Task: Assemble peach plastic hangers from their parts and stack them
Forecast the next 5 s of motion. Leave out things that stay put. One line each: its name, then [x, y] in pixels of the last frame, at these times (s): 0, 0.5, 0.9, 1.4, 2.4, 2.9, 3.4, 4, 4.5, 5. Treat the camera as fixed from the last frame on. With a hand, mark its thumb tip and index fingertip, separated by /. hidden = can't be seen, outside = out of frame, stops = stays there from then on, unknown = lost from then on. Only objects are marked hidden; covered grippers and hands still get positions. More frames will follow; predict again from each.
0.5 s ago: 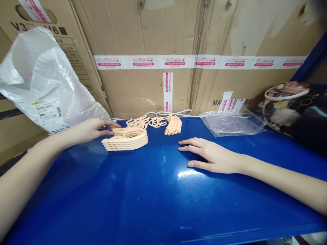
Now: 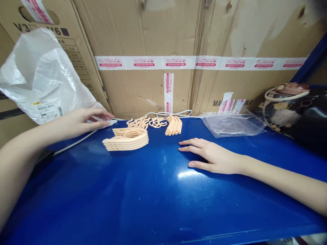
pair of curved peach hanger arms: [178, 124] [178, 124] [178, 124] [178, 124] [176, 161] [181, 169] stops
peach hanger hook: hidden hidden hidden hidden [158, 121] [158, 121] [155, 121] [156, 124] [154, 148] [153, 151]
left hand: [113, 122]/[112, 119] [167, 165]/[175, 153] [168, 167]/[176, 156] [168, 167]/[176, 155] [167, 166]/[160, 164] [163, 172]/[156, 171] [170, 174]/[155, 167] [132, 119]/[127, 119] [133, 119]/[131, 121] [134, 117]/[132, 118]
right hand: [190, 167]/[178, 151] [189, 157]/[179, 149] [178, 120]/[184, 118] [174, 124]/[179, 124] [184, 167]/[181, 162] [164, 123]/[165, 124] [155, 121]/[157, 118] [157, 130]/[159, 131] [157, 158]/[161, 160] [152, 158]/[160, 159]

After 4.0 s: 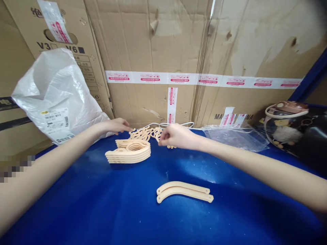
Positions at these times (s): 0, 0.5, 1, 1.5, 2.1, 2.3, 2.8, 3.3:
peach hanger hook: [160, 138] [157, 164] [157, 167] [160, 169] [164, 175] [166, 177] [166, 177] hidden
peach hanger center plate: hidden hidden [124, 132] [126, 126] [174, 169] [176, 166] [178, 167] [179, 165]
peach hanger center plate with holes: hidden hidden hidden [128, 121] [182, 161] [184, 159] [188, 158] [191, 158]
left hand: [135, 130]/[130, 129] [136, 130]/[134, 130] [138, 127]/[136, 127] [137, 115]/[136, 114] [185, 164]/[187, 162] [182, 164]/[181, 160] [177, 166]/[176, 171] [174, 170]/[176, 165]
right hand: [160, 144]/[162, 144] [161, 174]/[164, 176] [156, 174]/[163, 175] [166, 168]/[166, 167] [185, 167]/[177, 162] [186, 164]/[184, 161] [189, 161]/[188, 158] [192, 161]/[188, 157]

